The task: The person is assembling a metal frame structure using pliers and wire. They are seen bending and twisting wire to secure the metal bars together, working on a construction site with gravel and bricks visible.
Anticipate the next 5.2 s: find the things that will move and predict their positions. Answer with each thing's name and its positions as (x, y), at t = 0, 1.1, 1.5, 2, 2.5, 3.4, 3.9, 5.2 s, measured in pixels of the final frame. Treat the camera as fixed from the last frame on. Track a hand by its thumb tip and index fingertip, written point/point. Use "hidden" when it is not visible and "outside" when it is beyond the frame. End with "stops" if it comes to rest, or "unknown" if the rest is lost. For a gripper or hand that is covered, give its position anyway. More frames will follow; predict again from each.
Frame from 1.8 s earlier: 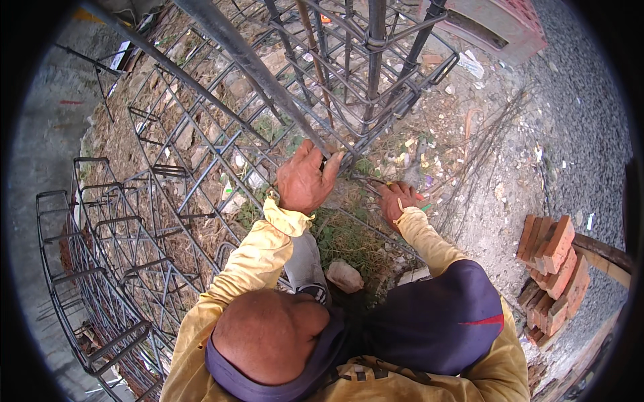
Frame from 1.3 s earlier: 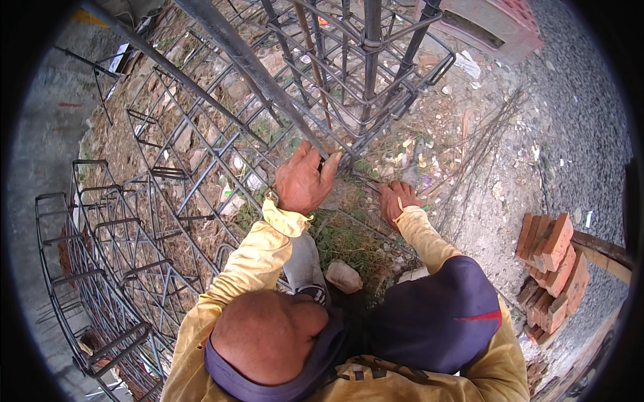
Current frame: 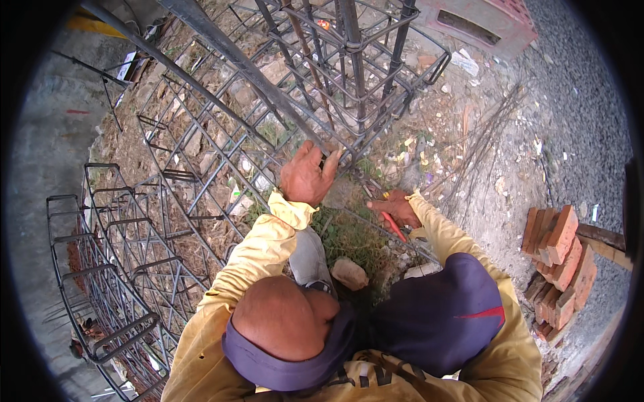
orange-handled pliers: (382, 206) (384, 205) (389, 196) (396, 189) (394, 190) (391, 196) stops
right hand: (371, 209)/(377, 212) (381, 211)/(388, 218) (395, 215)/(406, 198) (403, 184)/(409, 204) (400, 207)/(404, 210) (394, 183)/(393, 216) (392, 207)/(391, 212) (403, 208)/(402, 195)

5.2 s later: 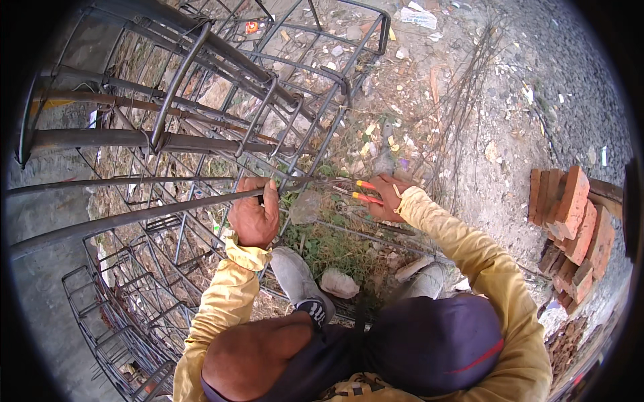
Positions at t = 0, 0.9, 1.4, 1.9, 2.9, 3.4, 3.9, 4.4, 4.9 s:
orange-handled pliers: (362, 191) (360, 198) (348, 216) (360, 208) (384, 218) (380, 217) (396, 181) stops
short piece of tie wire: hidden hidden hidden hidden (333, 198) (330, 194) (342, 193) (317, 194) (308, 186)
left hand: (272, 186)/(268, 185) (350, 237)/(351, 243) (333, 204)/(340, 207) (337, 214)/(346, 224) (321, 188)/(323, 182) (317, 197)/(318, 184) (320, 198)/(325, 187) (314, 204)/(312, 193) (302, 184)/(301, 188)
right hand: (384, 200)/(379, 187) (364, 212)/(370, 210) (368, 222)/(371, 222) (373, 222)/(371, 220) (395, 197)/(384, 203) (375, 224)/(370, 206) (356, 193)/(357, 181) (320, 189)/(322, 192) (311, 188)/(308, 191)

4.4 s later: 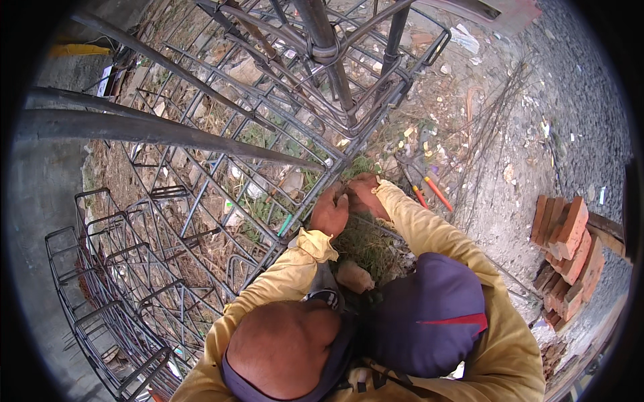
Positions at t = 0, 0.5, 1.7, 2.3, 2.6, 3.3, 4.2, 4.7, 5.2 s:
short piece of tie wire: (345, 185) (337, 176) (339, 179) (340, 167) (342, 165) (354, 173) (347, 167) stops
left hand: (342, 194)/(340, 183) (334, 172)/(330, 176) (325, 160)/(328, 164) (325, 166)/(331, 164) (325, 162)/(331, 159) (346, 174)/(342, 162) (342, 176)/(342, 162) (338, 179)/(341, 162) (337, 179)/(339, 163)
right hand: (349, 180)/(349, 184) (339, 178)/(335, 181) (346, 182)/(346, 176) (352, 169)/(351, 158) (357, 167)/(357, 170) (366, 176)/(371, 171) (358, 160)/(359, 160) (366, 171)/(364, 159) (354, 165)/(354, 170)

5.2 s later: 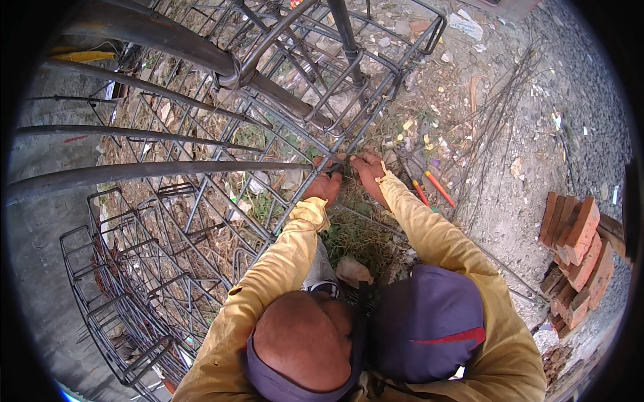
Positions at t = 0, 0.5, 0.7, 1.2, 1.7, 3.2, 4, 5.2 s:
orange-handled pliers: (423, 180) (414, 171) (420, 179) (410, 178) (386, 174) (388, 195) (378, 206) (381, 195)
left hand: (336, 174)/(338, 158) (331, 174)/(332, 159) (338, 170)/(339, 155) (341, 168)/(344, 155) (340, 169)/(341, 154) (341, 167)/(341, 154) (355, 185)/(360, 188) (376, 166)/(375, 175)
right hand: (353, 159)/(353, 164) (396, 174)/(407, 160) (421, 195)/(433, 175) (416, 195)/(415, 184) (384, 188)/(382, 175) (381, 210)/(390, 200) (373, 217)/(373, 211) (382, 207)/(393, 207)

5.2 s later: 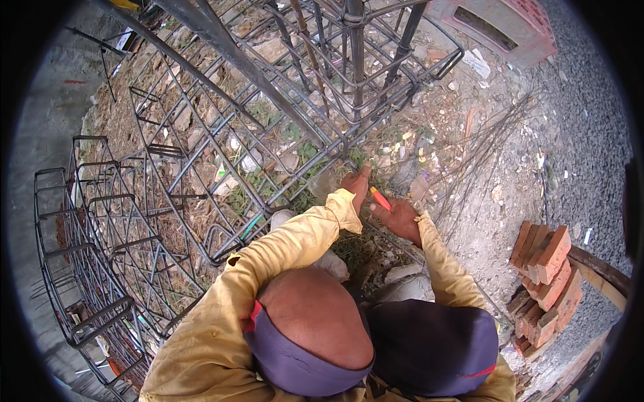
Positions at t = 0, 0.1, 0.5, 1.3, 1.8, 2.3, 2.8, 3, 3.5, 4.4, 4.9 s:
orange-handled pliers: (374, 194) (381, 192) (383, 195) (385, 193) (389, 194) (384, 196) (389, 198) (391, 198) (389, 188) (384, 194) (387, 189)
left hand: (373, 167)/(368, 177) (376, 164)/(374, 178) (380, 174)/(375, 188) (383, 166)/(388, 183) (381, 167)/(389, 183) (381, 167)/(384, 183) (377, 166)/(386, 181) (379, 165)/(389, 180) (377, 163)/(392, 175) (378, 167)/(389, 185) (379, 168)/(387, 180)
right hand: (373, 205)/(381, 209) (383, 197)/(385, 217) (378, 206)/(380, 212) (380, 213)/(390, 215) (390, 212)/(400, 196) (381, 212)/(383, 205) (399, 187)/(383, 214) (425, 185)/(410, 200) (392, 201)/(399, 177) (382, 203)/(380, 214) (398, 200)/(403, 179)

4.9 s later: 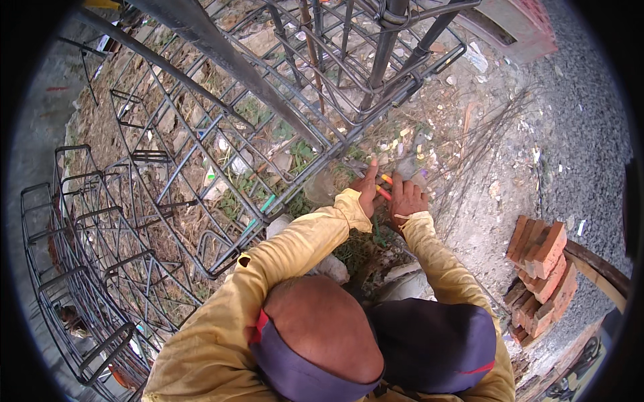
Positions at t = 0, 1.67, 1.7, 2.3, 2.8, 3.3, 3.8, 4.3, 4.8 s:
orange-handled pliers: (382, 186) (371, 206) (378, 206) (435, 225) stops
short piece of tie wire: hidden hidden hidden hidden hidden (410, 187) (418, 190) (404, 176) (395, 157)
left hand: (374, 165)/(382, 177) (356, 193)/(362, 197) (362, 194)/(368, 198) (386, 209)/(386, 210) (397, 232)/(393, 238) (354, 160)/(347, 172) (356, 175)/(346, 183) (397, 156)/(398, 161) (381, 137)/(368, 115)
right hand: (395, 198)/(399, 177) (370, 210)/(361, 216) (375, 211)/(365, 216) (446, 236)/(452, 229) (396, 214)/(390, 215) (462, 207)/(456, 208) (480, 216)/(475, 212) (412, 180)/(407, 179) (412, 173)/(409, 172)

